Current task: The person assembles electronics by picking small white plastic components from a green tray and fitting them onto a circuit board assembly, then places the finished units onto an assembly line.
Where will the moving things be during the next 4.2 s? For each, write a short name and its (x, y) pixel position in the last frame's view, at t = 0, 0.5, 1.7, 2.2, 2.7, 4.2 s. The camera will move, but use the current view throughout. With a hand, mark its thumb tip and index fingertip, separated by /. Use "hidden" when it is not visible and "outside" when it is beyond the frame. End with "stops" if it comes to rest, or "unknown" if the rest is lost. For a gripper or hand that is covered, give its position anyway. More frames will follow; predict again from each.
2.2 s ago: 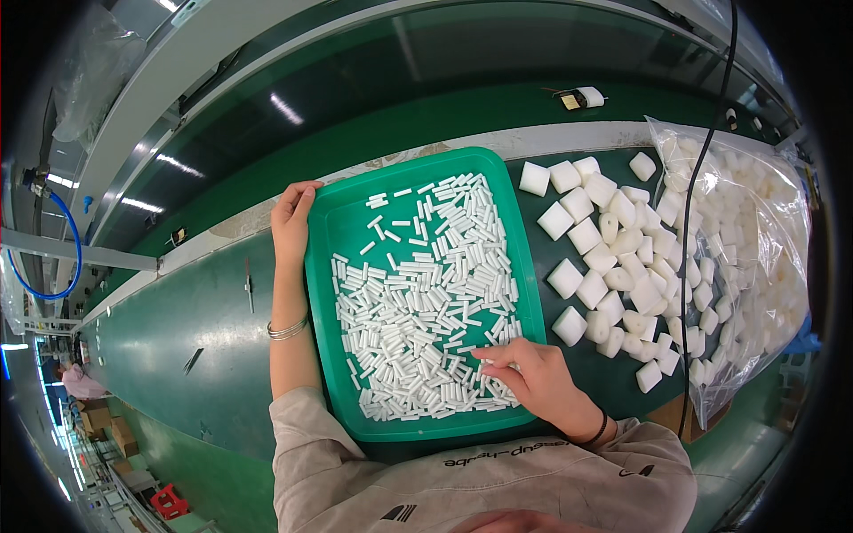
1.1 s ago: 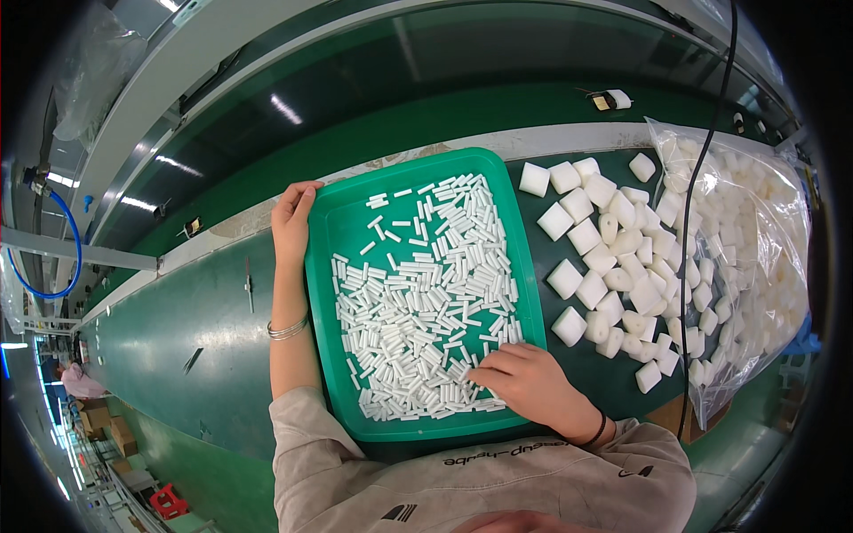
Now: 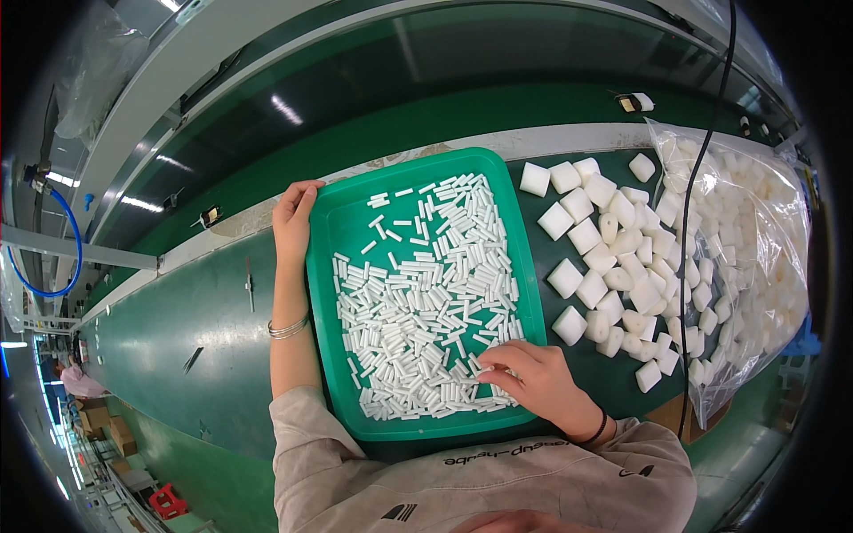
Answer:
circuit board assembly: (209, 217) hidden (423, 329) (427, 357) (440, 388) (441, 358)
small white tube: (485, 370) hidden (526, 345) (516, 350) (498, 367) (462, 336)
left hand: (313, 188)/(322, 186) (237, 184)/(222, 180) (458, 359)/(453, 306) (466, 380)/(453, 334) (476, 400)/(480, 372) (452, 360)/(437, 319)
right hand: (485, 378)/(488, 363) (491, 368)/(481, 338) (519, 356)/(523, 341) (512, 361)/(514, 346) (506, 367)/(513, 355) (480, 357)/(482, 318)

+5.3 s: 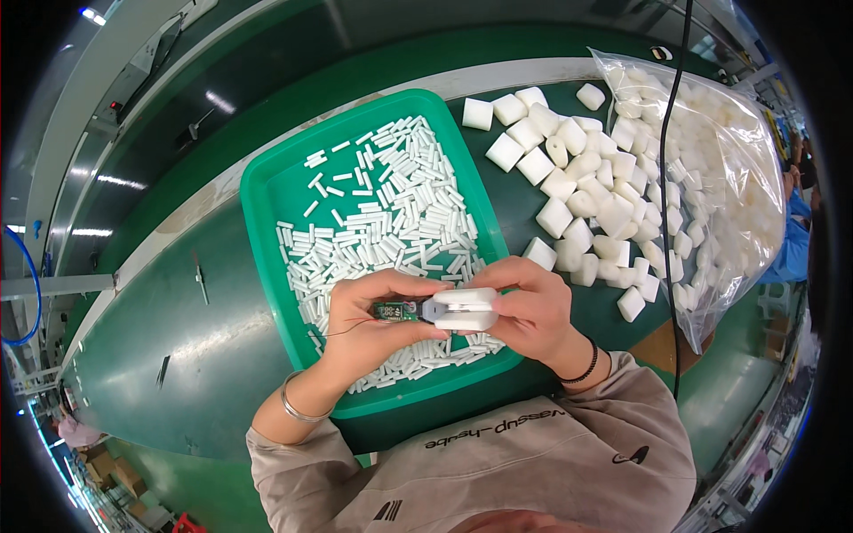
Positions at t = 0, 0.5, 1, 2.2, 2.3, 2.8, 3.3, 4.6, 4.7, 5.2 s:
circuit board assembly: (405, 310) (430, 276) (336, 64) stops
circuit board assembly: (169, 165) (169, 165) (210, 98) (394, 240) (394, 242) (388, 273) (376, 260) (375, 267) (378, 271) (389, 282)
small white tube: hidden hidden hidden (453, 319) (454, 308) (471, 286) (485, 281) (481, 284) (482, 279) (472, 291)
white foam block: (465, 309) (488, 272) (359, 51) stops
left hand: (442, 335)/(439, 290) (450, 314)/(450, 269) (242, 89)/(214, 86) (387, 257)/(382, 220) (384, 258)/(377, 221) (411, 282)/(404, 250) (389, 281)/(410, 254) (379, 284)/(407, 258) (383, 288)/(412, 262) (402, 298)/(431, 280)
right hand: (464, 327)/(477, 297) (469, 316)/(486, 261) (461, 317)/(447, 307) (463, 327)/(462, 312) (462, 317)/(460, 302) (475, 294)/(467, 276) (483, 293)/(477, 275) (477, 295)/(478, 280) (478, 290)/(480, 276) (475, 296)/(475, 283)

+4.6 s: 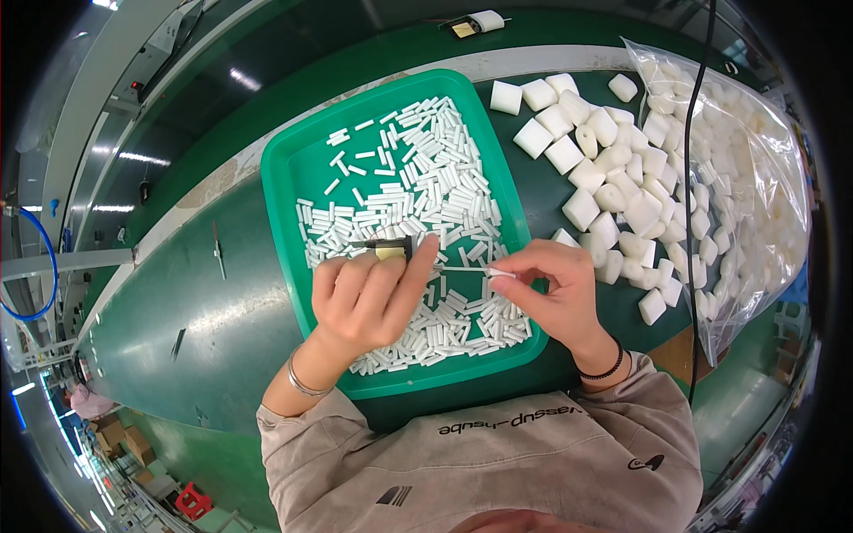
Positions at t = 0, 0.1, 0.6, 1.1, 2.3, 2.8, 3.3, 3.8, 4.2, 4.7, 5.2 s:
circuit board assembly: (391, 249) (394, 255) (406, 267) (436, 282) (388, 251) (372, 264) (384, 260) (384, 264) (402, 289) (394, 281) (286, 55)
circuit board assembly: (144, 191) (144, 191) (144, 191) (144, 191) (144, 191) (144, 191) (144, 191) (144, 191) (144, 191) (144, 191) (243, 78)
small white tube: (501, 273) (503, 268) (492, 280) (480, 289) (467, 247) (460, 239) (448, 245) (455, 243) hidden hidden hidden
white foam block: hidden hidden hidden hidden hidden (573, 183) (447, 252) (477, 253) (446, 290) (444, 286) (302, 36)
left hand: (396, 267)/(426, 242) (400, 271)/(431, 246) (419, 282)/(449, 266) (448, 277)/(450, 258) (437, 275)/(403, 203) (432, 276)/(403, 232) (437, 277)/(414, 231) (431, 276)/(405, 232) (450, 307)/(427, 271) (447, 290)/(437, 236) (279, 71)/(251, 69)
right hand: (496, 284)/(498, 269) (498, 279)/(501, 265) (494, 285)/(495, 272) (503, 288)/(498, 283) (604, 154)/(628, 125) (565, 199)/(570, 163) (488, 263)/(488, 215) (499, 271)/(505, 238) (479, 300)/(489, 261) (469, 307)/(484, 242) (468, 315)/(465, 294)

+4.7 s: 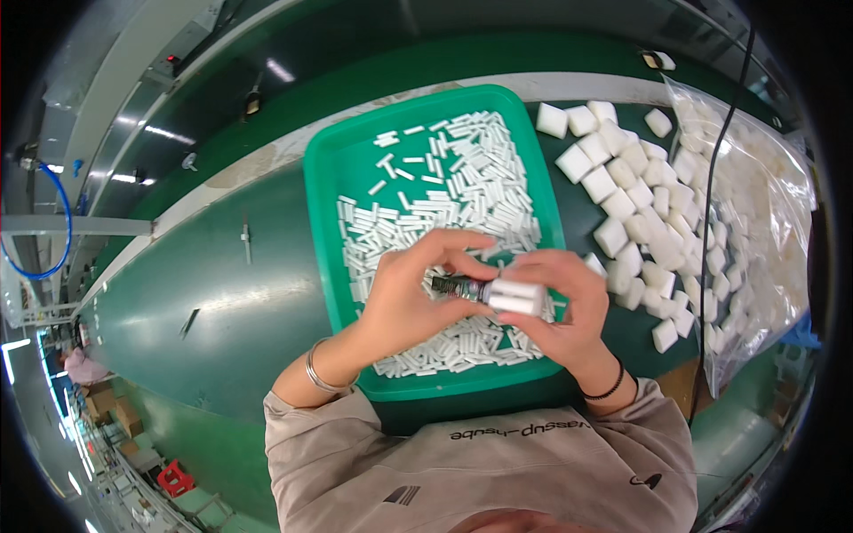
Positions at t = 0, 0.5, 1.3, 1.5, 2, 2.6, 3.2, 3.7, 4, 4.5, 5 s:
circuit board assembly: (461, 288) (356, 48) stops
circuit board assembly: (252, 103) (288, 67) (447, 210) (460, 249) (479, 271) (480, 290) (461, 255) (462, 266) (463, 268) (470, 286) (464, 297)
small white tube: hidden hidden (550, 258) (558, 254) (548, 253) (517, 288) (513, 246) (515, 249) (514, 262) hidden hidden
white foam block: (516, 297) (377, 32) stops
white foam block: (610, 237) (610, 237) (610, 237) (610, 237) (610, 237) (610, 237) (610, 237) (568, 229) (531, 275) (529, 288) (518, 310)
left hand: (484, 300)/(482, 248) (325, 64)/(296, 58) (442, 221)/(433, 172) (471, 269)/(463, 223) (469, 271)/(483, 253) (492, 313)/(502, 250) (478, 275)/(474, 233) (480, 283)/(474, 242) (477, 295)/(468, 247) (487, 311)/(475, 217) (493, 320)/(495, 218)
right hand: (501, 319)/(526, 258) (495, 326)/(495, 306) (538, 272)/(538, 256) (556, 263)/(553, 245) (549, 262)/(548, 247) (527, 289)/(531, 277) (628, 234)/(627, 219) (576, 244)/(573, 217) (524, 292)/(536, 260) (522, 302)/(548, 255) (499, 335)/(516, 304)

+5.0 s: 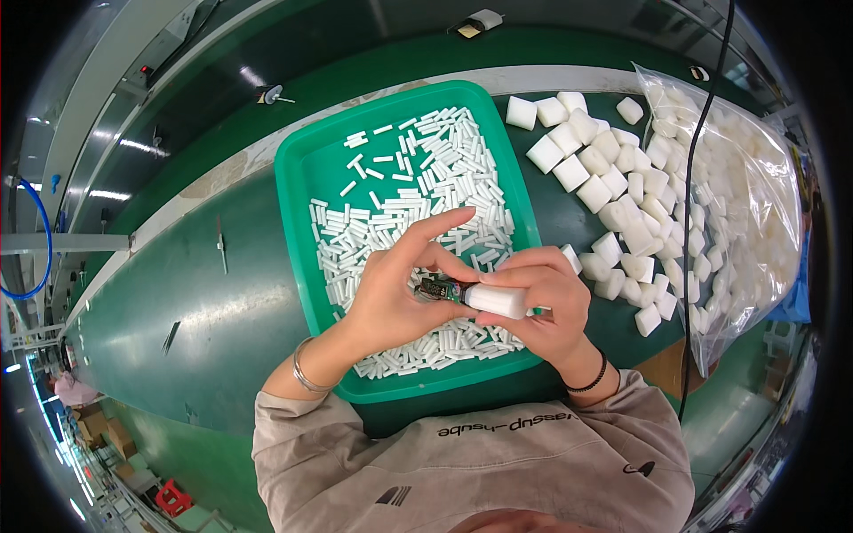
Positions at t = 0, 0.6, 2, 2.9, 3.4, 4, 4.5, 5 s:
circuit board assembly: (441, 290) (261, 140) stops
circuit board assembly: (271, 95) (271, 95) hidden (394, 227) (394, 248) (417, 235) (439, 296) (441, 281)
white foam block: (496, 300) (269, 115) stops
left hand: (474, 314)/(470, 211) (231, 132)/(202, 127) (374, 49)/(361, 41) (474, 224)/(429, 166) (472, 234)/(427, 185) (492, 226)/(442, 174) (512, 287)/(490, 241) (478, 315)/(466, 280)
right hand: (480, 329)/(496, 297) (469, 335)/(467, 302) (489, 300)/(491, 291) (520, 252)/(523, 239) unknown

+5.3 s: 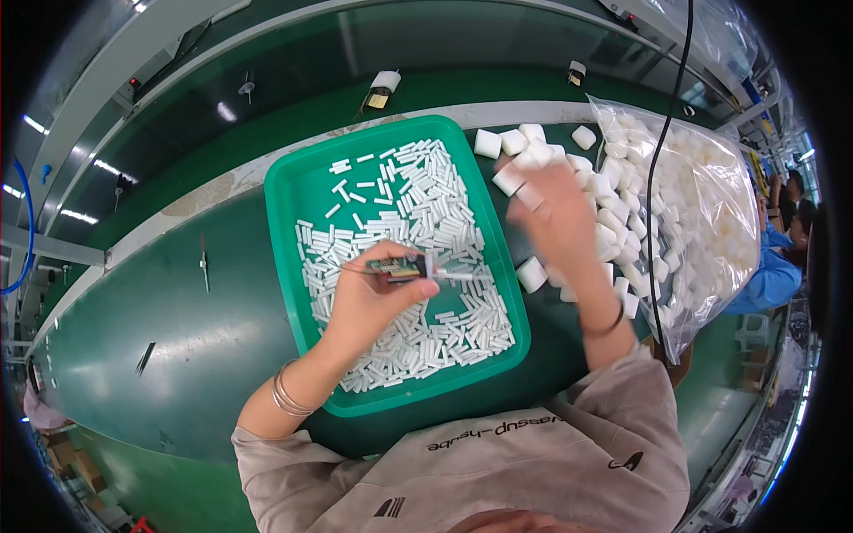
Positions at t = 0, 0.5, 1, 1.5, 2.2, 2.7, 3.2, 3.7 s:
circuit board assembly: (403, 268) (388, 257) (403, 280) (420, 302) (428, 309) (436, 322) (437, 302) (441, 312)
small white tube: (460, 276) (452, 257) (464, 282) hidden hidden hidden hidden hidden
white foam block: hidden (538, 165) (465, 279) (474, 300) (479, 296) (483, 301) (484, 292) (473, 306)
left hand: (438, 291)/(427, 264) (427, 273)/(418, 246) (439, 303)/(421, 262) (451, 323)/(440, 285) (457, 316)/(446, 285) (459, 324)/(453, 295) (458, 314)/(454, 282) (460, 320)/(452, 290)
right hand: (509, 205)/(524, 174) (537, 183)/(539, 160) (461, 294)/(468, 247) (462, 324)/(478, 299) (468, 314)/(476, 274) (473, 311)/(474, 289) (473, 305)/(478, 280) (469, 311)/(473, 290)

